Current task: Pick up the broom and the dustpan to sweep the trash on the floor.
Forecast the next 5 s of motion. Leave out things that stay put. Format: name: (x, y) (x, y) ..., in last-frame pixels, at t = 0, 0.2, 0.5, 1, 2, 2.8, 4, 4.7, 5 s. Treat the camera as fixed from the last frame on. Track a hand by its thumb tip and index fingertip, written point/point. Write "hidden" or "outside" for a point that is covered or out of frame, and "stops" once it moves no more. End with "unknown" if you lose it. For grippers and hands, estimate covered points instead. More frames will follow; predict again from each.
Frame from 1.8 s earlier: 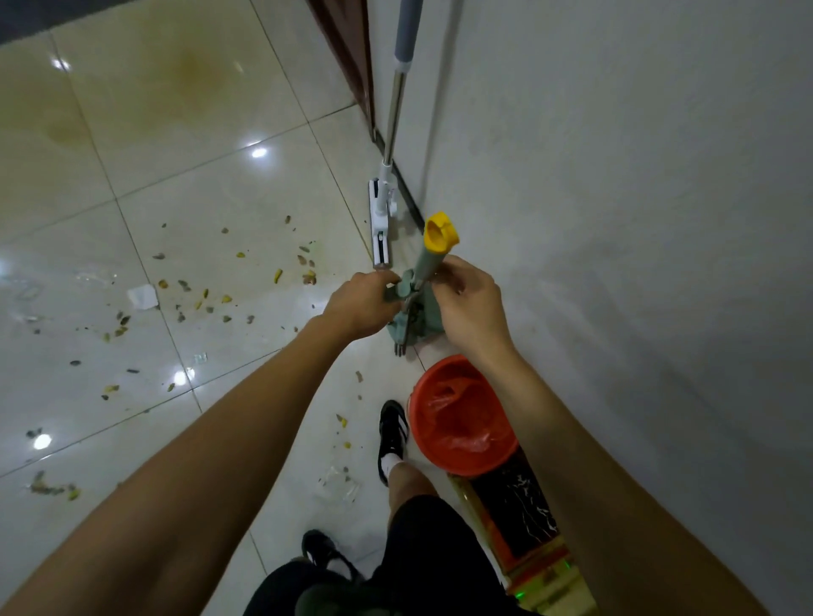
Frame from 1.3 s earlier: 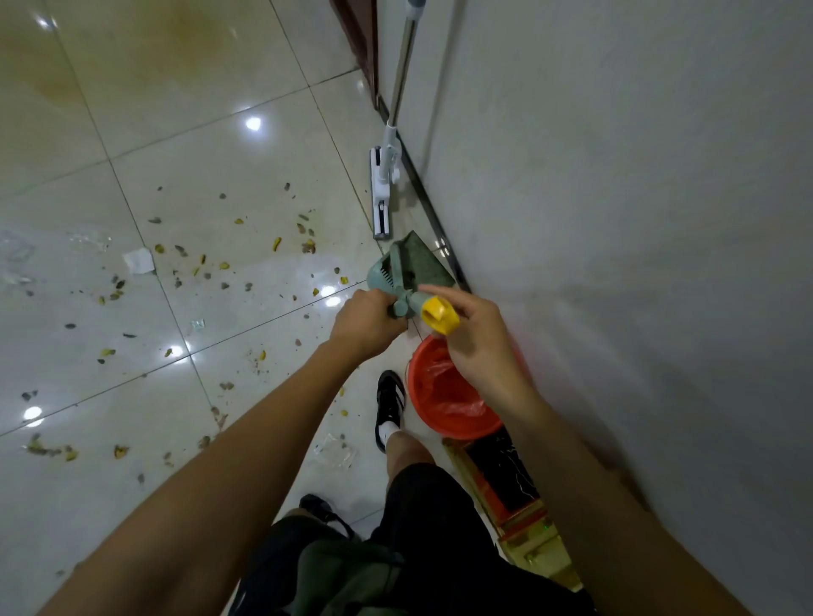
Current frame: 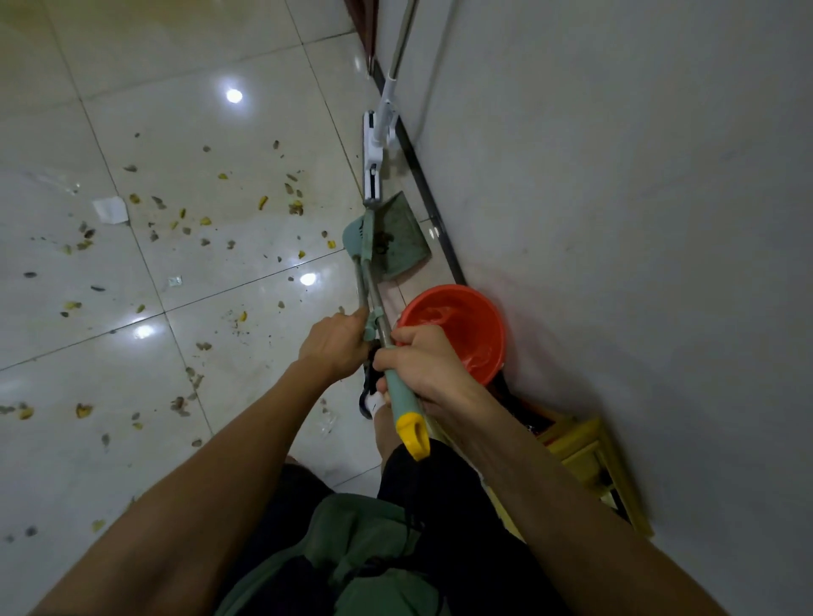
green broom with metal pole and yellow tip: (379, 311) (368, 281) (334, 231) (192, 263) outside outside outside outside outside
green long-handled dustpan: (387, 241) (372, 202) (294, 158) (89, 178) outside outside outside outside outside
left hand: (371, 337)/(364, 318) (355, 314)/(353, 292) (331, 286)/(321, 259) (222, 318)/(210, 299) outside/(13, 606) outside outside outside outside
right hand: (376, 365)/(374, 351) (372, 352)/(375, 323) (360, 332)/(354, 310) (288, 355)/(273, 341) (152, 517)/(147, 503) outside outside outside outside

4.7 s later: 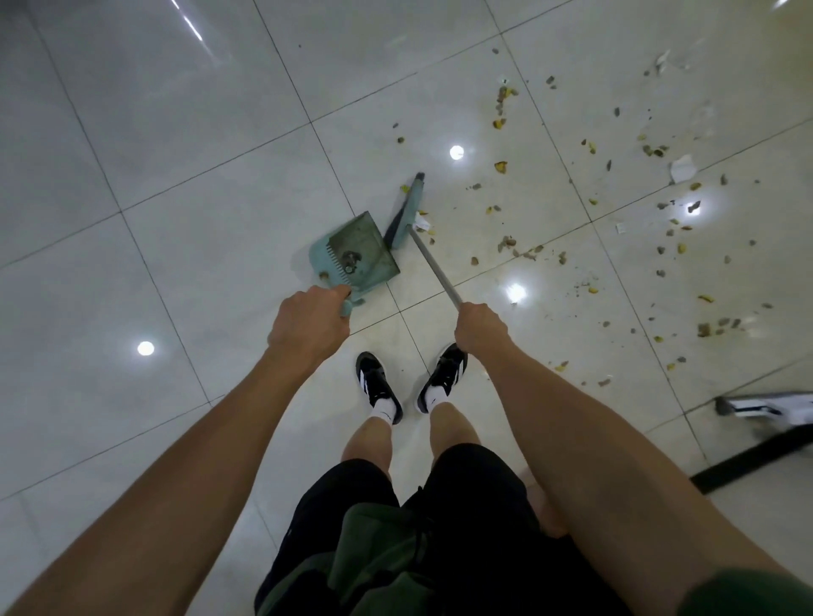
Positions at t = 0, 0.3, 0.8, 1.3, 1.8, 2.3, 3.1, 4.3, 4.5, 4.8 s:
green broom with metal pole and yellow tip: (428, 257) (471, 263) (476, 221) (372, 132) (397, 152) (474, 206) (358, 29) (509, 208) (517, 164) (512, 85)
green long-handled dustpan: (353, 259) (372, 251) (396, 223) (274, 108) (277, 71) (373, 129) outside (444, 105) (449, 79) outside
left hand: (341, 306)/(341, 297) (359, 294)/(359, 284) (365, 265)/(373, 249) (259, 152)/(267, 144) (264, 115)/(278, 112) (338, 150)/(357, 146) outside (404, 78)/(422, 77) (407, 51)/(426, 46) outside
right hand: (469, 326)/(468, 317) (513, 339)/(510, 335) (515, 319)/(515, 311) (420, 211)/(422, 212) (430, 227)/(433, 228) (485, 289)/(490, 290) (389, 105)/(394, 110) (489, 284)/(492, 286) (495, 254)/(500, 256) (498, 172)/(502, 178)

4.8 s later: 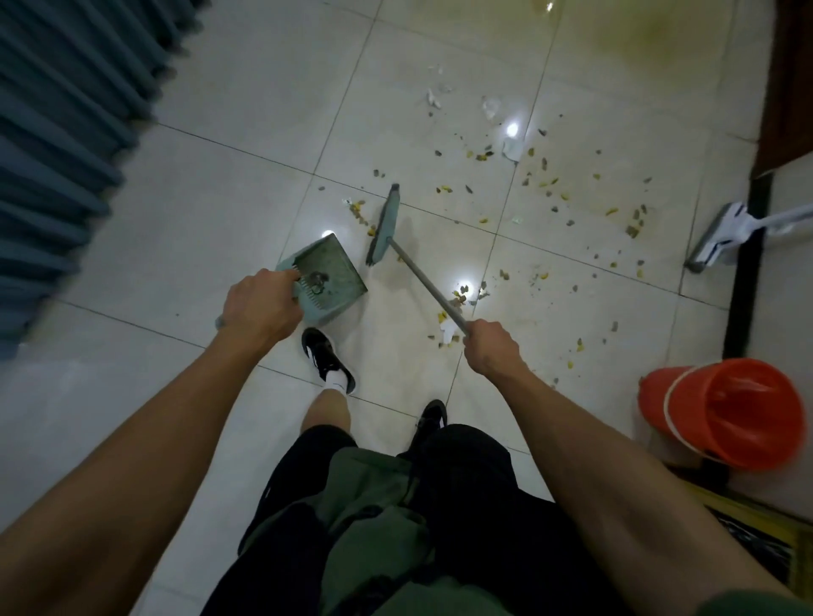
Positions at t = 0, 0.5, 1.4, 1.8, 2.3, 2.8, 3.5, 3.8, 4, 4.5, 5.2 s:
green broom with metal pole and yellow tip: (418, 272) (314, 185) (361, 173) (412, 222) (437, 225) (422, 250) (439, 213) (424, 152) (422, 112) (448, 104) (438, 90)
green long-handled dustpan: (323, 279) (216, 173) (260, 124) (309, 135) (331, 153) (329, 148) (331, 146) (328, 96) (337, 58) (380, 27) outside
left hand: (289, 301)/(295, 285) (192, 201)/(200, 193) (245, 153)/(255, 147) (287, 163)/(298, 158) (303, 167)/(308, 161) (307, 170)/(311, 163) (302, 157)/(311, 151) (294, 107)/(304, 103) (307, 72)/(314, 72) (354, 30)/(359, 30) outside
right hand: (470, 338)/(472, 333) (357, 246)/(364, 248) (395, 232)/(398, 231) (437, 293)/(439, 291) (455, 306)/(459, 301) (444, 323)/(446, 321) (446, 296)/(453, 295) (442, 233)/(445, 228) (442, 190)/(442, 188) (466, 164)/(467, 166) (428, 156)/(435, 164)

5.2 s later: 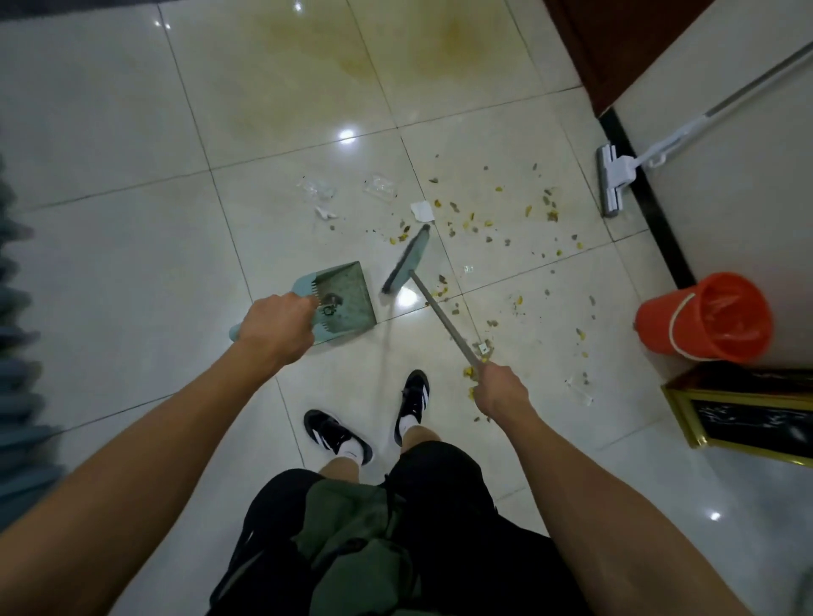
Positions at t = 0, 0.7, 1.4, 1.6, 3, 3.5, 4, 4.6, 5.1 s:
green broom with metal pole and yellow tip: (434, 305) (343, 314) (448, 274) (430, 254) (326, 176) (430, 241) (428, 199) (391, 121) (446, 204)
green long-handled dustpan: (335, 302) (234, 325) (379, 297) (363, 274) (222, 143) (336, 196) (363, 163) (322, 76) (366, 119)
left hand: (303, 323)/(306, 313) (209, 361)/(212, 342) (329, 302)/(338, 301) (319, 285)/(324, 281) (213, 167)/(217, 161) (306, 196)/(315, 194) (327, 155)/(331, 160) (291, 60)/(297, 65) (335, 102)/(343, 107)
right hand: (486, 384)/(485, 377) (405, 366)/(401, 360) (509, 347)/(502, 341) (493, 326)/(483, 319) (373, 227)/(374, 228) (480, 303)/(477, 301) (478, 280)/(471, 272) (413, 178)/(414, 180) (454, 268)/(455, 271)

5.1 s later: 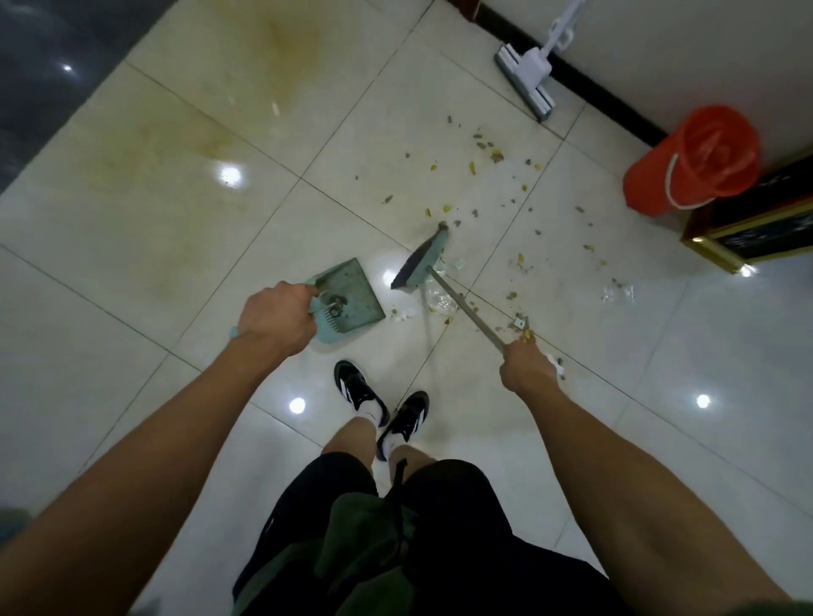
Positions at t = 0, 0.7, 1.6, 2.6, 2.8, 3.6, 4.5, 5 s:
green broom with metal pole and yellow tip: (455, 296) (459, 349) (487, 289) (368, 140) (400, 163) (495, 242) (407, 38) (410, 52)
green long-handled dustpan: (342, 301) (365, 338) (398, 286) (280, 93) (305, 109) (397, 158) outside outside
left hand: (303, 313)/(310, 306) (330, 339)/(336, 329) (356, 279)/(359, 276) (248, 96)/(253, 89) (273, 107)/(276, 104) (359, 133)/(364, 136) outside outside
right hand: (513, 362)/(510, 358) (528, 410)/(523, 399) (550, 372)/(543, 362) (403, 204)/(407, 202) (437, 231)/(436, 229) (525, 312)/(523, 312) (429, 114)/(428, 116) (428, 115)/(432, 117)

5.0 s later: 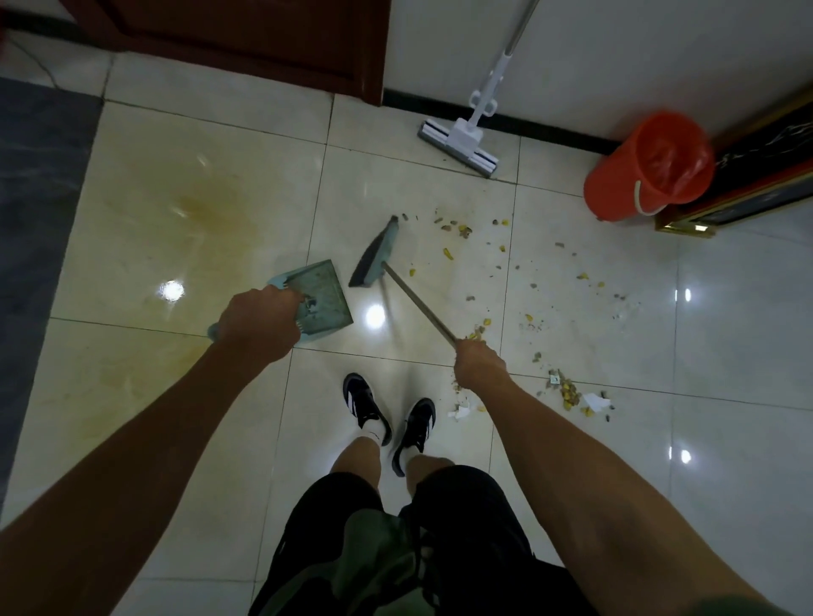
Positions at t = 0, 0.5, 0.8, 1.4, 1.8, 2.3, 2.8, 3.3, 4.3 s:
green broom with metal pole and yellow tip: (410, 292) (522, 349) (563, 366) (496, 234) (439, 179) (520, 236) (583, 319) (574, 233) (586, 224)
green long-handled dustpan: (314, 300) (395, 313) (465, 333) (431, 228) (381, 156) (440, 191) (522, 235) (520, 182) (519, 126)
left hand: (289, 324)/(290, 314) (373, 325)/(375, 318) (431, 318)/(434, 313) (396, 217)/(403, 213) (351, 146)/(361, 149) (417, 172)/(413, 178) (505, 211)/(504, 211) (504, 156)/(503, 156) (509, 107)/(507, 105)
right hand: (466, 363)/(463, 350) (570, 425)/(567, 419) (612, 441)/(608, 434) (541, 315)/(536, 309) (472, 249)/(471, 245) (545, 312)/(539, 309) (589, 399)/(584, 396) (579, 325)/(571, 323) (588, 289)/(579, 292)

